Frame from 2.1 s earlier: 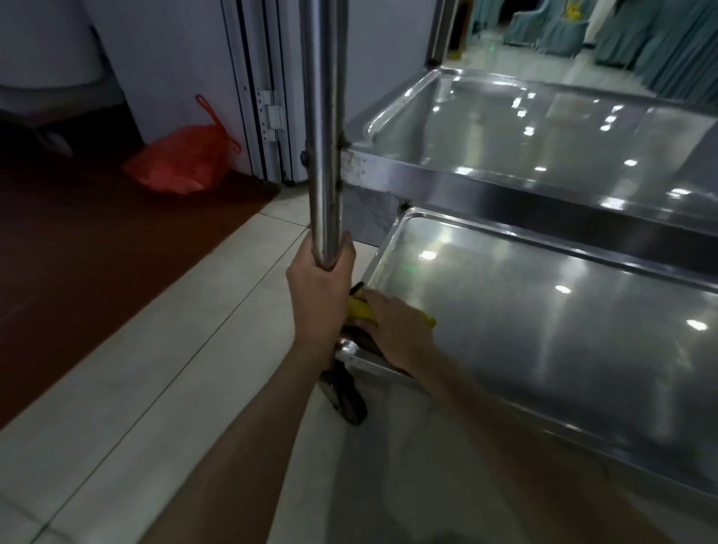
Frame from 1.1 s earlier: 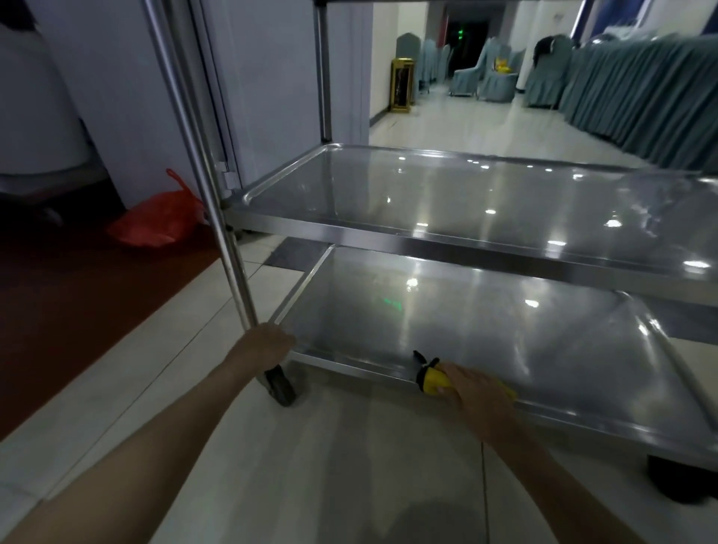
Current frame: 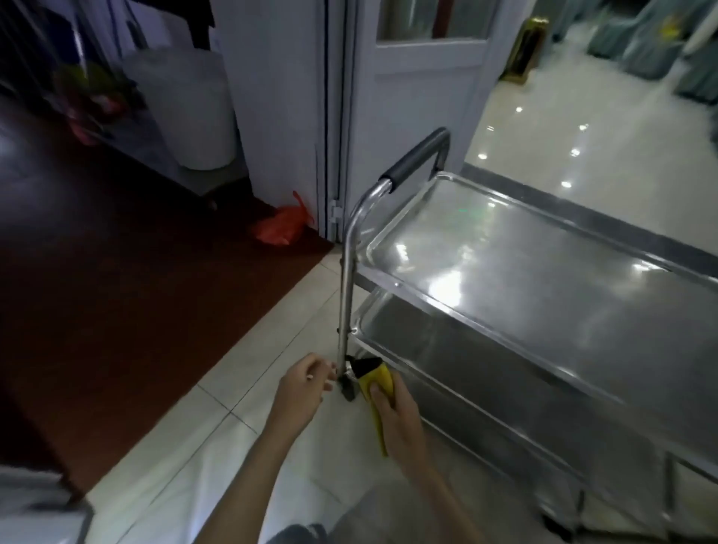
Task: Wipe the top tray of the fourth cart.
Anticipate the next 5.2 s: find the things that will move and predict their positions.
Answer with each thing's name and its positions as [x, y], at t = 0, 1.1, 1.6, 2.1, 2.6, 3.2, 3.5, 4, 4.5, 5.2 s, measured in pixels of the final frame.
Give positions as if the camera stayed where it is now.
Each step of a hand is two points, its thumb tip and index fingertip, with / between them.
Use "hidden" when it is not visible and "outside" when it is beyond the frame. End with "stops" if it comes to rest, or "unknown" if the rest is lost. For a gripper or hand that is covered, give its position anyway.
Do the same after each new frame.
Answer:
yellow cleaning cloth with black trim: [378, 390] hidden hidden hidden outside outside outside outside outside outside
left hand: [328, 360]/[335, 370] outside unknown

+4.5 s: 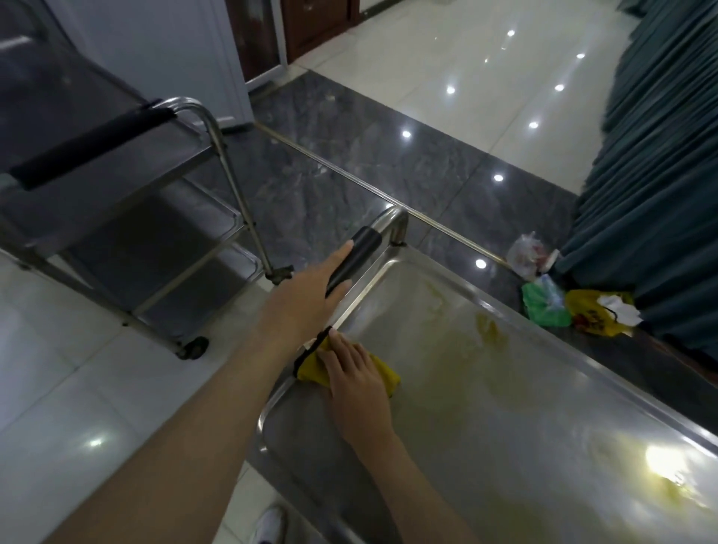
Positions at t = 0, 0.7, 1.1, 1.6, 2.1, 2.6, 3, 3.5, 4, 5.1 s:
yellow cleaning cloth with black trim: [334, 368] [406, 282] [424, 289] [441, 307] [397, 309] [496, 344] [394, 327] [444, 348] [373, 361] [313, 413]
left hand: [347, 276]/[347, 234] [347, 276]/[345, 233] [349, 277]/[345, 234] [348, 278]/[346, 235] [348, 281]/[346, 234] [347, 281]/[346, 235] [346, 279]/[344, 235] [344, 286]/[341, 248] [327, 284]/[341, 250] [281, 348]/[280, 309]
right hand: [326, 373]/[323, 348] [391, 283]/[401, 264] [415, 294]/[418, 272] [430, 309]/[441, 289] [389, 315]/[396, 292] [487, 349]/[507, 329] [385, 330]/[395, 307] [436, 359]/[453, 331] [363, 370]/[376, 341] [289, 420]/[304, 387]

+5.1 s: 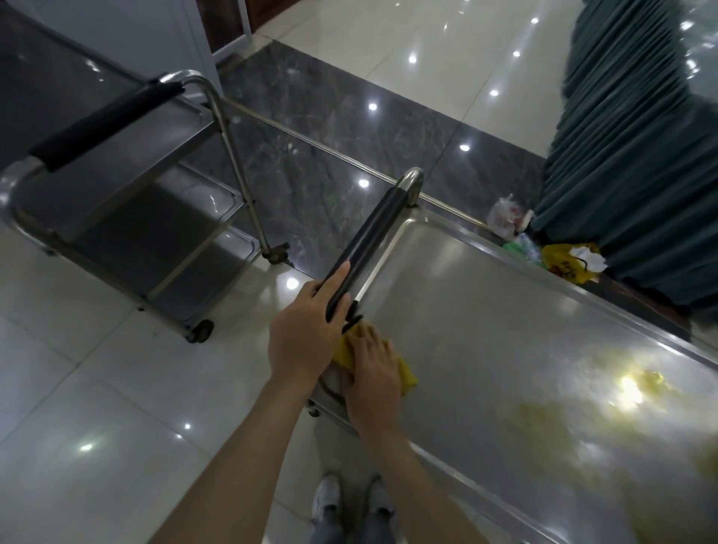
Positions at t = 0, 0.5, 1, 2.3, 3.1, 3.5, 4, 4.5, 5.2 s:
yellow cleaning cloth with black trim: [363, 356] [482, 415] [370, 377] [556, 494] outside [621, 540] outside [571, 491] [617, 466]
left hand: [344, 295]/[338, 262] [347, 297]/[342, 267] [345, 297]/[341, 264] [506, 502]/[502, 475] [530, 511]/[511, 476] [519, 523]/[509, 483] [515, 516]/[507, 479] [518, 510]/[504, 469] [464, 405]/[460, 381]
right hand: [344, 364]/[353, 335] [472, 422]/[491, 394] [352, 384]/[363, 356] [539, 514]/[548, 474] outside outside/[616, 516] outside [564, 513]/[567, 473] [604, 466]/[618, 444]

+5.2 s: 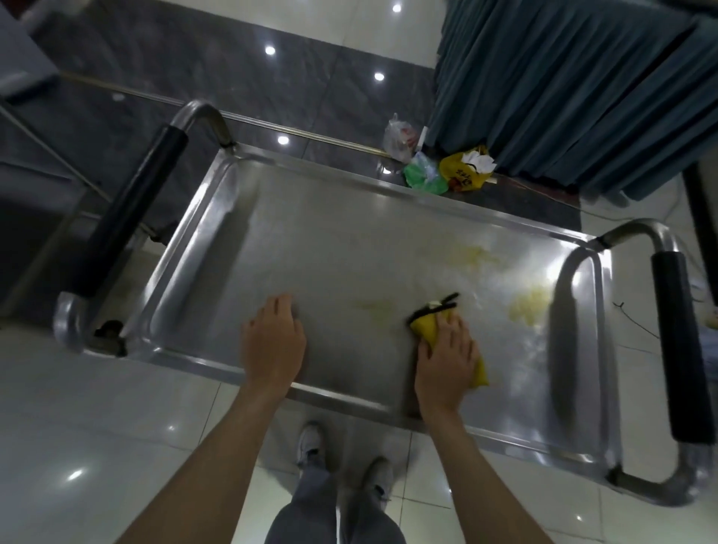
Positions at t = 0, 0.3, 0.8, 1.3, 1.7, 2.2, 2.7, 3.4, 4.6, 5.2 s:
yellow cleaning cloth with black trim: [440, 335] [319, 312] [471, 305] [343, 286] [478, 302] [563, 316] [550, 289] [508, 269] [530, 248] [497, 242]
left hand: [289, 324]/[286, 303] [274, 318]/[272, 302] [276, 321]/[274, 305] [285, 328]/[281, 313] [374, 302]/[370, 298] [465, 312]/[456, 289] [458, 322]/[454, 291] [461, 334]/[458, 302] [428, 313]/[413, 304] [395, 308]/[389, 303]
right hand: [428, 339]/[441, 318] [310, 327]/[308, 299] [459, 312]/[481, 291] [335, 302]/[337, 274] [471, 316]/[479, 288] [546, 323]/[570, 302] [542, 298]/[553, 272] [503, 283]/[503, 257] [522, 261]/[530, 238] [486, 252]/[497, 230]

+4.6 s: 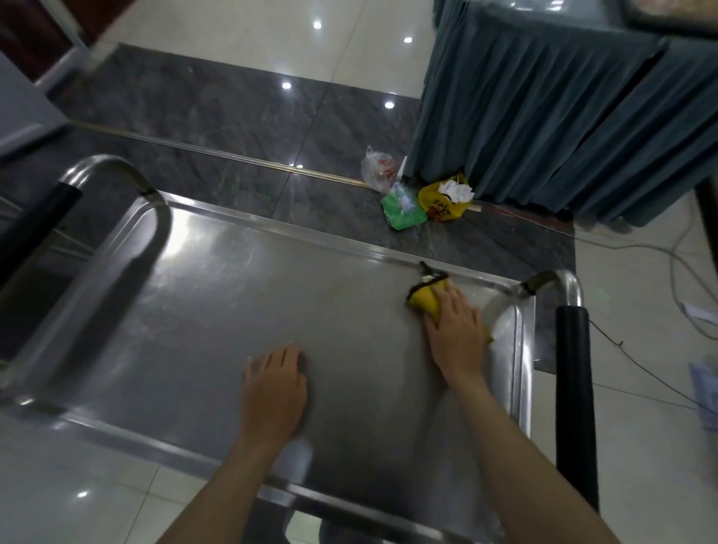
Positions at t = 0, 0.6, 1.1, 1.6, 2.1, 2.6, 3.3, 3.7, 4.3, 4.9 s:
yellow cleaning cloth with black trim: [438, 301] [404, 293] [271, 298] [414, 285] [220, 270] [239, 260] [304, 262] [161, 243] [206, 217] [173, 217]
left hand: [296, 379]/[295, 365] [262, 372]/[268, 363] [221, 364]/[226, 353] [217, 348]/[226, 342] [127, 334]/[130, 321] [123, 333]/[126, 311] [55, 238]/[61, 216] [39, 211]/[35, 175] [34, 208]/[23, 173] [12, 200]/[30, 182]
right hand: [428, 314]/[439, 289] [392, 304]/[405, 279] [267, 316]/[262, 286] [401, 293]/[417, 273] [210, 285]/[217, 259] [232, 275]/[236, 248] [296, 272]/[306, 248] [149, 256]/[159, 233] [202, 232]/[208, 205] [165, 229]/[173, 203]

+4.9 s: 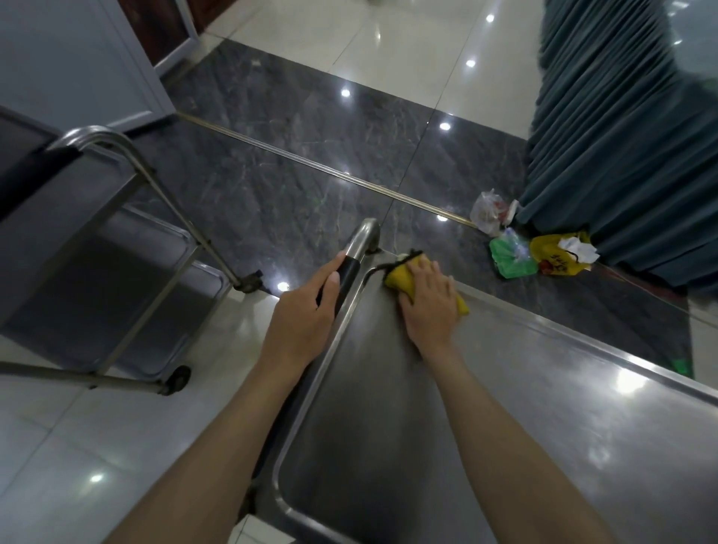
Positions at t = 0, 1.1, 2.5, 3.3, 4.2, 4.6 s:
yellow cleaning cloth with black trim: [413, 282] [344, 352] [342, 395] [345, 403] [405, 414] [419, 426]
left hand: [332, 273]/[340, 250] [287, 411]/[274, 364] [282, 409]/[272, 367] [286, 409]/[276, 367] [325, 433]/[266, 390] [315, 442]/[269, 399]
right hand: [403, 294]/[413, 266] [324, 361]/[338, 330] [331, 411]/[336, 378] [342, 424]/[330, 391] [401, 442]/[396, 397] [424, 453]/[413, 411]

